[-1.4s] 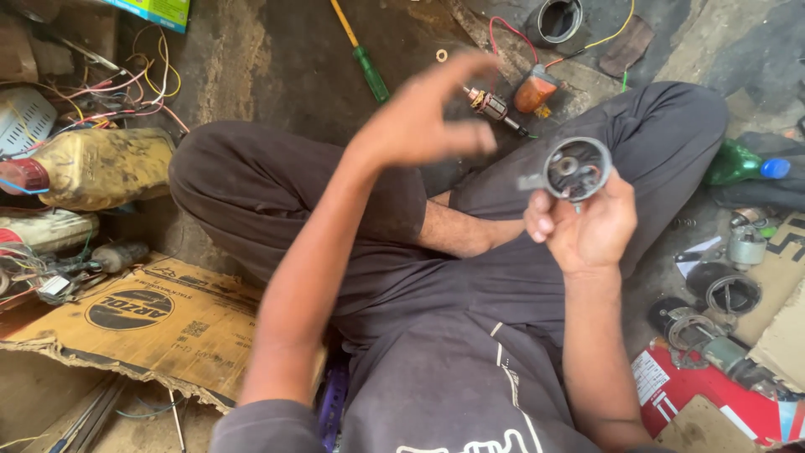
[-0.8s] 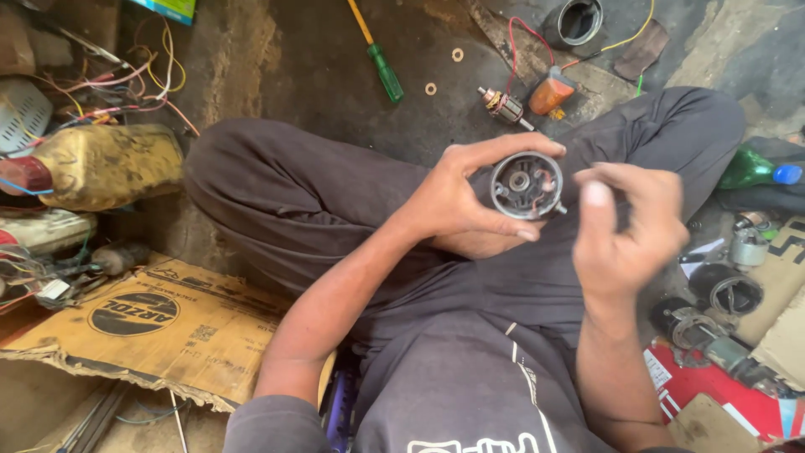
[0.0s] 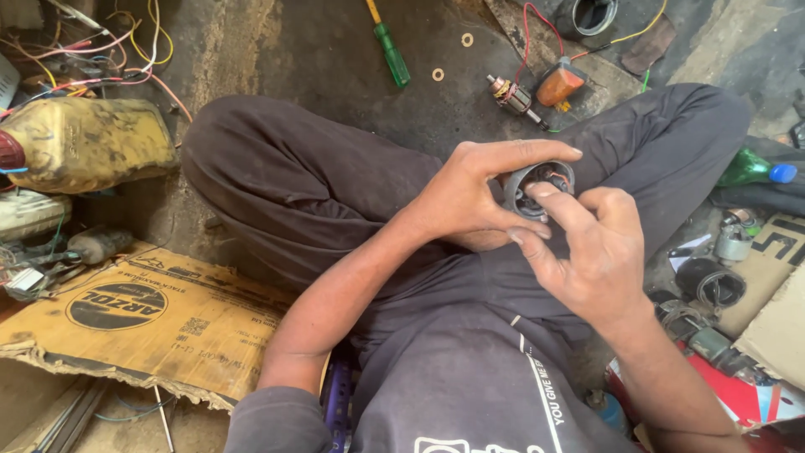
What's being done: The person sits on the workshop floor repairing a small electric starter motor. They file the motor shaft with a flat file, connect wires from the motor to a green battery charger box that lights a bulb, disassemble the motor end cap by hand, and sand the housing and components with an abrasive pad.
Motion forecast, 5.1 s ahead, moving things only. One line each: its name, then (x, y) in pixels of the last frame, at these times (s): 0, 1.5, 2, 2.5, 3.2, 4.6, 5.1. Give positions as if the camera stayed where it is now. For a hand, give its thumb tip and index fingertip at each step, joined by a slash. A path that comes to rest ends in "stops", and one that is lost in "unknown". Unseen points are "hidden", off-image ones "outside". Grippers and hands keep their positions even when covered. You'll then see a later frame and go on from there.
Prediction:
copper-wound motor armature: (514, 98) (514, 98) (514, 98) (514, 98) (514, 98) (509, 114) (495, 125)
left hand: (547, 234)/(574, 149) (452, 123)/(459, 103) (458, 151)/(460, 111) (475, 161)/(456, 131) (509, 127)/(489, 110) (511, 139)/(518, 82) (501, 150)/(511, 91)
right hand: (517, 228)/(547, 191) (466, 43)/(466, 27) (445, 73)/(442, 61) (441, 88)/(436, 75) (520, 66)/(522, 56) (562, 148)/(579, 140) (534, 138)/(550, 126)

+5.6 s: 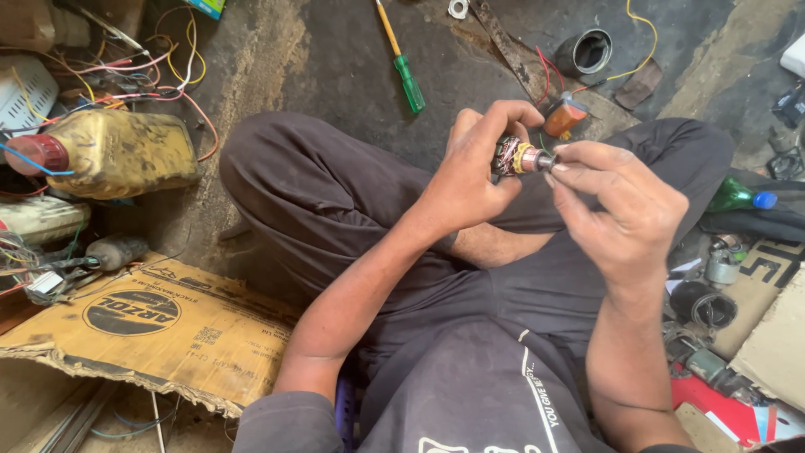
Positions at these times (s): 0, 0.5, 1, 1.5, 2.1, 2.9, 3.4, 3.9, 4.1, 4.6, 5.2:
round metal motor end cap: hidden hidden hidden (463, 170) (489, 148) (521, 187) (605, 314) (573, 447) (594, 428) (617, 332) (564, 273)
copper-wound motor armature: (514, 156) (519, 169) (518, 167) hidden hidden (349, 63) stops
left hand: (518, 174)/(536, 120) (522, 182)/(546, 127) (517, 182)/(545, 127) (393, 52)/outside (350, 39)/(329, 2) (510, 210)/(527, 154) (564, 335)/(619, 278) outside/(565, 401) (566, 445)/(594, 385) (591, 355)/(635, 298) (547, 296)/(588, 237)
right hand: (553, 174)/(564, 163) (548, 186)/(553, 158) (546, 182)/(551, 162) (480, 182)/(481, 135) (471, 165)/(494, 127) (531, 205)/(544, 178) (607, 321)/(627, 313) outside/(616, 436) (626, 409)/(630, 392) (629, 316)/(638, 299) (588, 258)/(607, 246)

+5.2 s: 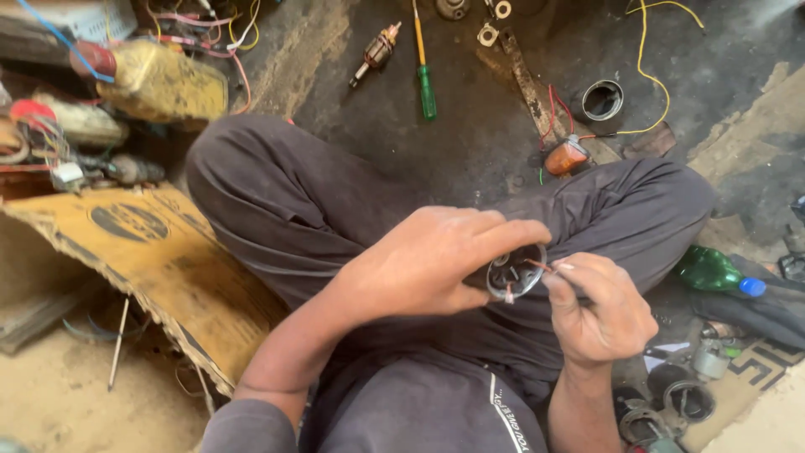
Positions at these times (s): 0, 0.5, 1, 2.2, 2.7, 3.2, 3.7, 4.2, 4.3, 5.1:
round metal motor end cap: (513, 269) (492, 213) (476, 190) (485, 176) (467, 181) (468, 187) (466, 189) (469, 187) (468, 189) (441, 187)
maroon abrasive pad: (649, 142) (649, 142) (649, 142) (672, 149) (684, 156) (571, 219) (524, 234) (525, 232) (519, 236) (526, 230)
left hand: (493, 291)/(540, 233) (481, 231)/(518, 172) (468, 219)/(488, 139) (493, 179)/(505, 161) (492, 183)/(495, 168) (497, 193)/(503, 171) (496, 200)/(498, 168) (495, 204)/(491, 160) (493, 201)/(493, 156) (464, 216)/(463, 186)
right hand: (546, 266)/(569, 260) (528, 230)/(556, 223) (516, 212)/(540, 197) (633, 156)/(710, 105) (670, 177)/(700, 145) (590, 206)/(572, 194) (515, 209)/(532, 203) (508, 210)/(511, 195) (508, 206)/(513, 192) (487, 218)/(498, 208)

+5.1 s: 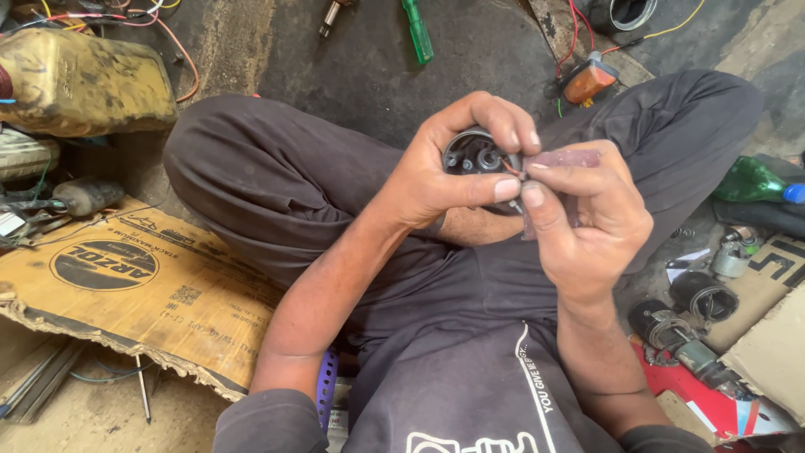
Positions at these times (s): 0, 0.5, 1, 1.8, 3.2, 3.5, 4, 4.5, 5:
round metal motor end cap: (481, 164) (471, 160) (490, 164) (502, 149) (521, 164) (506, 162) (505, 177) (497, 189) (499, 195)
maroon abrasive pad: (562, 182) (576, 186) (578, 191) (579, 159) (575, 175) (559, 174) (574, 175) (548, 186) (554, 190)
left hand: (509, 191)/(502, 155) (507, 176)/(498, 156) (525, 190)/(520, 124) (531, 171)/(508, 98) (522, 152)/(533, 140) (515, 158)/(528, 145) (517, 177)/(524, 164) (510, 183)/(521, 168) (512, 187)/(524, 175)
right hand: (529, 184)/(542, 171) (572, 180)/(615, 167) (526, 177)/(534, 163) (531, 139)/(541, 140) (607, 153)/(599, 144) (538, 177)/(550, 152) (564, 192)/(589, 143) (536, 187)/(548, 184) (553, 191)/(569, 173)

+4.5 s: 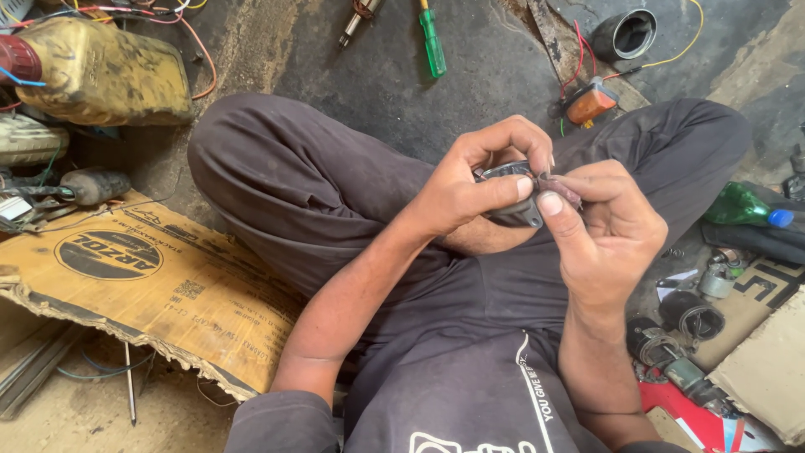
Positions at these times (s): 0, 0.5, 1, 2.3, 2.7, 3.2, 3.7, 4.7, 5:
round metal motor end cap: (511, 194) (512, 199) (514, 206) (525, 221) (512, 213) (518, 223) (516, 223) (531, 207) (526, 205)
maroon abrasive pad: (560, 193) (565, 196) (561, 201) (566, 210) (553, 212) (569, 224) (560, 235) (582, 221) (581, 216)
left hand: (525, 187)/(534, 175) (526, 192)/(537, 181) (529, 201)/(541, 185) (545, 219)/(560, 209) (529, 213)/(544, 204) (517, 218)/(532, 208) (532, 219)/(541, 200) (541, 188)/(547, 181) (546, 194)/(548, 186)
right hand: (548, 193)/(560, 191) (565, 197)/(580, 181) (553, 197)/(565, 190) (560, 210)/(568, 205) (551, 213)/(559, 206) (561, 225)/(582, 207) (562, 214)/(570, 218) (587, 196)/(595, 198) (585, 191)/(597, 192)

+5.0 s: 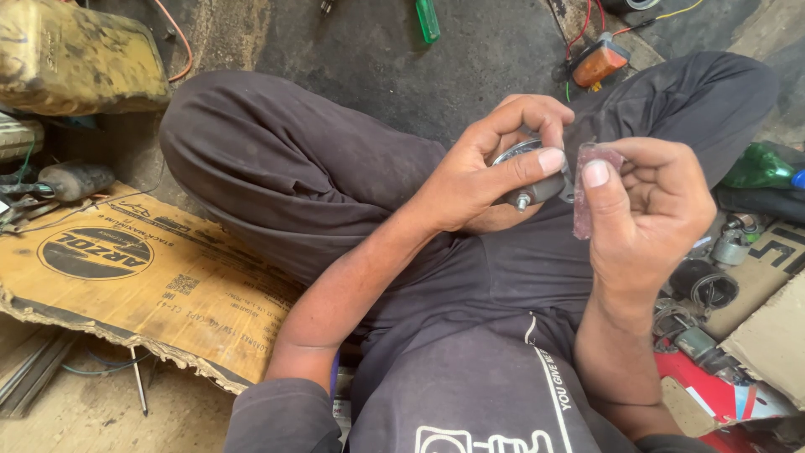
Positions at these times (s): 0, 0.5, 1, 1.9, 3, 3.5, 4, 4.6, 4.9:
round metal motor end cap: (530, 175) (521, 174) (514, 182) (515, 198) (510, 201) (511, 199) (516, 201) (522, 200) (522, 185)
maroon abrasive pad: (590, 184) (573, 188) (564, 191) (567, 189) (555, 191) (589, 198) (578, 208) (575, 196) (614, 183)
left hand: (551, 161)/(553, 152) (538, 176)/(540, 158) (532, 180)/(527, 170) (529, 189)/(537, 183) (514, 195)/(530, 184) (522, 202)/(529, 189) (528, 198)/(531, 190) (534, 199)/(541, 190) (529, 187)/(527, 177)
right hand: (595, 156)/(608, 157) (574, 161)/(586, 169) (565, 170)/(572, 174) (552, 181)/(569, 173) (544, 189)/(553, 176) (576, 195)/(596, 183) (555, 191)/(572, 180) (557, 190)/(574, 179) (612, 171)/(623, 163)

